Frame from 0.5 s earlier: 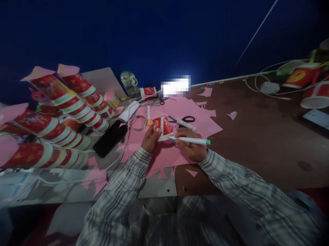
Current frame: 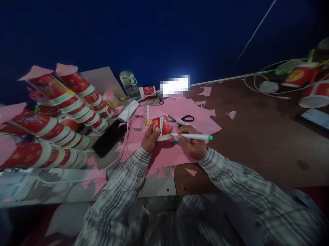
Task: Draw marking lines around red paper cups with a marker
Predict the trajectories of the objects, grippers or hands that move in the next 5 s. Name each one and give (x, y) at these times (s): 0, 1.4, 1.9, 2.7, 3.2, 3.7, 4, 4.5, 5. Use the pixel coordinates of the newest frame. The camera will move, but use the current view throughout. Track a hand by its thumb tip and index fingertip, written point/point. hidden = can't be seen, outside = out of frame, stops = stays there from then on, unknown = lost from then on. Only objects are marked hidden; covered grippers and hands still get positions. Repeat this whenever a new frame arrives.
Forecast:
white marker with green end: (192, 137) (190, 138) (194, 138) (199, 128) (196, 129) (198, 125) (198, 116) (192, 118) (193, 107)
right hand: (177, 136)/(176, 137) (177, 135)/(174, 126) (181, 136)/(174, 132) (186, 124)/(182, 124) (186, 123)/(183, 119) (186, 122)/(183, 119) (187, 121)/(187, 124) (186, 120)/(189, 129) (193, 115)/(198, 121)

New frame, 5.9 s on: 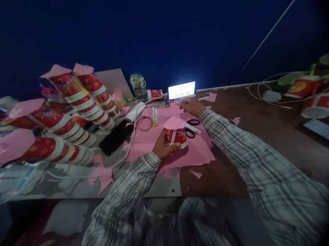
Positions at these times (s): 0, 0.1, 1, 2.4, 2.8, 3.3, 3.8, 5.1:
red paper cup with pink paper top: (176, 134) (176, 134) (169, 129) (172, 130) stops
white marker with pale yellow end: (202, 99) (202, 99) (204, 93) (235, 127) (227, 128) (210, 136) (218, 137) (212, 131)
pale yellow marker cap: hidden hidden (199, 88) (207, 114) (205, 129) hidden hidden hidden
left hand: (181, 144)/(174, 129) (181, 144)/(174, 129) (177, 136)/(167, 126) (174, 142)/(163, 126) (172, 142)/(166, 127) (192, 150)/(192, 146) (198, 150)/(191, 153) (173, 144)/(164, 131)
right hand: (179, 103)/(179, 108) (185, 103)/(184, 106) (205, 99)/(202, 100) (215, 122)/(204, 117) (231, 141)/(209, 129) (201, 142)/(194, 147) (205, 139)/(198, 146) (184, 135)/(184, 126)

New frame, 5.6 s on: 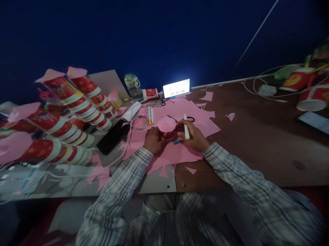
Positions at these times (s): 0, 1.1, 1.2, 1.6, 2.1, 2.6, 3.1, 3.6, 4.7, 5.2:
white marker with green end: (152, 115) (152, 111) (153, 111) (153, 120) (155, 123) (143, 117) (184, 144) stops
white marker with pale yellow end: (186, 128) (193, 129) (193, 129) (187, 134) (183, 135) (200, 123) (211, 122) (207, 122) (209, 123) (203, 126)
green marker cap: (177, 142) (177, 142) (177, 142) (177, 142) (177, 140) (190, 122) (197, 123) (195, 124) (195, 127) (193, 131)
left hand: (168, 140)/(162, 134) (151, 120)/(156, 118) (152, 120)/(155, 117) (150, 121)/(154, 118) (150, 121)/(153, 120) (136, 118)/(138, 119) (182, 149)/(184, 150) (184, 147)/(184, 148) stops
right hand: (178, 134)/(177, 123) (187, 135)/(183, 128) (187, 135)/(183, 128) (181, 142)/(178, 133) (179, 141)/(174, 135) (191, 125)/(189, 121) (197, 122)/(201, 116) (196, 123)/(200, 117) (195, 128)/(198, 118) (190, 132)/(192, 125)

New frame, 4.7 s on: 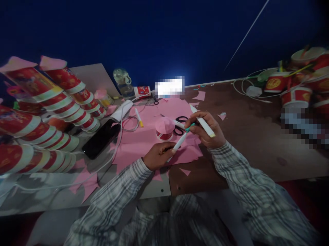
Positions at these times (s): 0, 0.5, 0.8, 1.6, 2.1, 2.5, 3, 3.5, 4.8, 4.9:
red paper cup with pink paper top: (165, 128) (165, 128) (165, 128) (165, 128) (165, 128) (165, 128) (163, 130) (155, 132) (158, 135) (158, 135)
white marker with green end: (179, 143) (178, 145) (177, 144) (151, 137) (141, 108) stops
white marker with pale yellow end: (204, 123) (198, 126) (196, 131) (205, 124) (201, 121) (185, 128) (181, 132) (196, 126) (179, 143) (179, 143)
green marker cap: (189, 128) (187, 132) (186, 135) (155, 118) (146, 113) stops
left hand: (179, 150)/(181, 149) (179, 150)/(181, 150) (177, 149)/(179, 149) (153, 137)/(153, 138) (141, 118)/(143, 122) (161, 143)/(155, 128) (169, 139)/(157, 126) (160, 137)/(159, 125) (167, 143)/(160, 127) (166, 141)/(161, 128)
right hand: (189, 128)/(192, 118) (185, 133)/(187, 125) (182, 136)/(183, 132) (193, 128)/(194, 121) (190, 123)/(192, 117) (177, 130)/(177, 124) (174, 135)/(172, 129) (212, 122)/(184, 116) (170, 142)/(166, 134) (170, 142)/(166, 134)

